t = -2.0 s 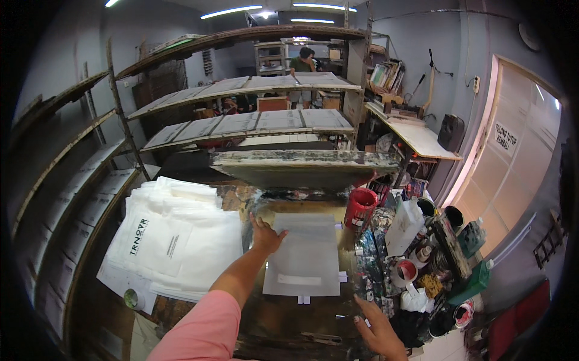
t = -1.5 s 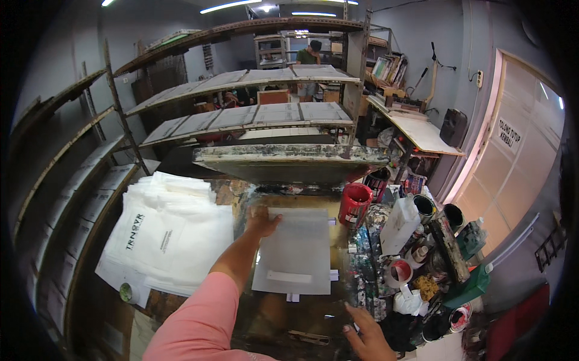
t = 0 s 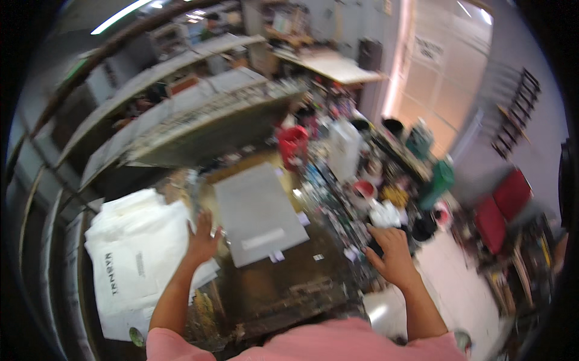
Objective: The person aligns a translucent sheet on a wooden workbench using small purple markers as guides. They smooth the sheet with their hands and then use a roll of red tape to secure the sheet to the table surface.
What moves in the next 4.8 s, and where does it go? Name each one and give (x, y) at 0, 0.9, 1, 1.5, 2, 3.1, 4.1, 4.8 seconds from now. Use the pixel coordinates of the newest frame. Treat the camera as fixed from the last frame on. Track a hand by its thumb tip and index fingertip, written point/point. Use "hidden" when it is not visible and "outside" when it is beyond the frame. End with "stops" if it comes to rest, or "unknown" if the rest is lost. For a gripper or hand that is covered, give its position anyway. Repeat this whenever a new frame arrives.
roll of clear tape with red core: (363, 193) (334, 227) (311, 250) (275, 266) (266, 272) (269, 292) (253, 292) (262, 294)
left hand: (218, 231)/(205, 213) (297, 280)/(282, 253) (302, 281)/(285, 247) (276, 293)/(260, 273) (263, 295)/(254, 283) (252, 298)/(248, 290) (238, 298)/(237, 295) (250, 300)/(248, 295)
right hand: (364, 251)/(369, 225) (343, 252)/(339, 244) (323, 274)/(317, 266) (287, 291)/(281, 282) (281, 296)/(275, 287) (285, 311)/(280, 298) (296, 258)/(301, 232) (295, 250)/(302, 227)

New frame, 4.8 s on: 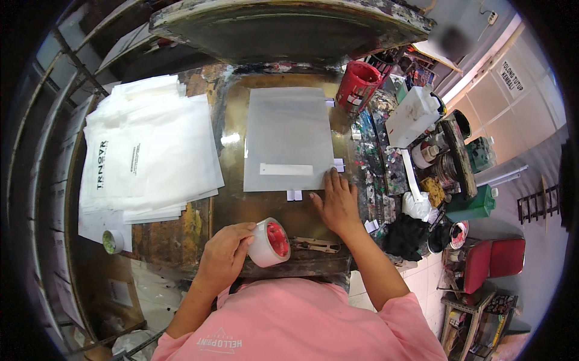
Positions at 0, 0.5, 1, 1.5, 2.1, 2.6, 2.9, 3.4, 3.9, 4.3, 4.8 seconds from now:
roll of clear tape with red core: (269, 243) (268, 246) (261, 246) (265, 248) (275, 248) stops
left hand: (250, 241)/(249, 235) (250, 243)/(249, 238) (242, 242)/(244, 236) (247, 244)/(248, 237) (257, 244)/(257, 237) stops
right hand: (314, 195)/(331, 173) (316, 193)/(331, 171) (322, 195)/(333, 171) (347, 172)/(347, 161) (339, 167)/(338, 164) (341, 166)/(341, 162) (348, 163)/(348, 159) (342, 167)/(339, 163) stops

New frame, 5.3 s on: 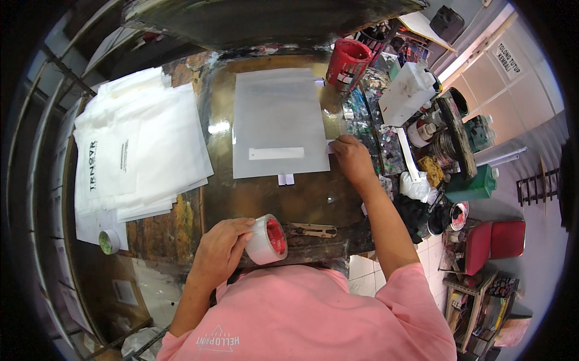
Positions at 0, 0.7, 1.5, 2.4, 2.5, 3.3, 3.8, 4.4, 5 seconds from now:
roll of clear tape with red core: (266, 239) (256, 239) (271, 222) (372, 166) (370, 164) (336, 196) (338, 188) (343, 193) (349, 197)
strip of clear tape: hidden hidden hidden (289, 164) (290, 163) (264, 199) (267, 197) (276, 200) (284, 205)
left hand: (248, 236)/(248, 230) (237, 236)/(238, 230) (240, 208)/(239, 203) (219, 151)/(221, 154) (218, 151)/(220, 153) (207, 195)/(208, 196) (213, 196)/(213, 196) (226, 198)/(225, 197) (237, 206)/(236, 204)
right hand: (337, 150)/(334, 149) (328, 157)/(331, 142) (286, 254)/(283, 228) (364, 171)/(380, 160) (368, 170)/(383, 160) (336, 216)/(339, 197) (339, 209)/(345, 194) (340, 213)/(349, 202) (341, 217)/(348, 209)

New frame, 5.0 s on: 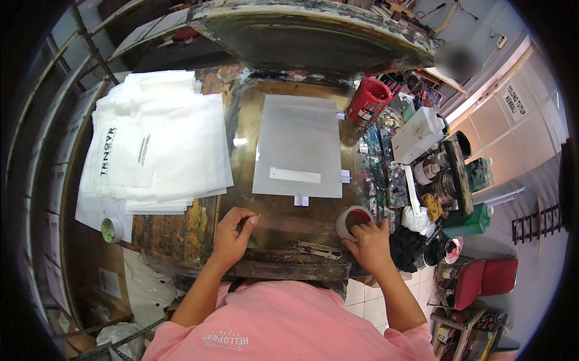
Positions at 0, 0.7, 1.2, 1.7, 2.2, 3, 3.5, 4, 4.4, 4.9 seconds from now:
roll of clear tape with red core: (355, 224) (354, 224) (354, 223) (370, 209) (410, 305) (362, 230) (354, 233) stops
strip of clear tape: (297, 224) (297, 227) (295, 225) (286, 210) (194, 343) (123, 318) (168, 282) (292, 90) (296, 96) (297, 98)
left hand: (253, 219)/(252, 217) (255, 222)/(253, 222) (252, 219)/(251, 218) (210, 193)/(211, 197) (66, 290)/(72, 262) (76, 256)/(84, 243) (83, 235)/(96, 226) (248, 90)/(248, 92) (262, 91)/(262, 91) (263, 93)/(262, 92)
right hand: (346, 242)/(354, 235) (345, 243)/(353, 236) (351, 243)/(356, 235) (358, 219)/(375, 207) (353, 308)/(389, 312) (344, 246)/(361, 237) (353, 288)/(365, 274) (337, 102)/(338, 103) (331, 102)/(333, 102) (330, 101)/(334, 101)

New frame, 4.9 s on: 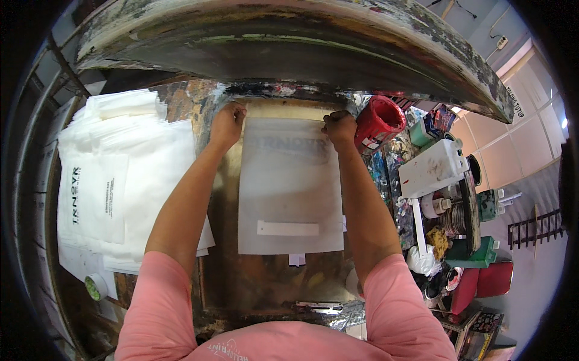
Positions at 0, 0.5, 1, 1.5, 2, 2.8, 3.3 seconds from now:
left hand: (242, 112)/(241, 110) (242, 111)/(241, 110) (243, 114)/(240, 109) (239, 114)/(214, 102) (241, 111)/(230, 92) (285, 140)/(275, 115) (282, 143)/(271, 111)
right hand: (324, 117)/(329, 116) (325, 116)/(330, 118) (321, 119)/(330, 116) (322, 119)/(341, 111) (321, 119)/(341, 111) (320, 119)/(338, 110) (263, 125)/(276, 109)

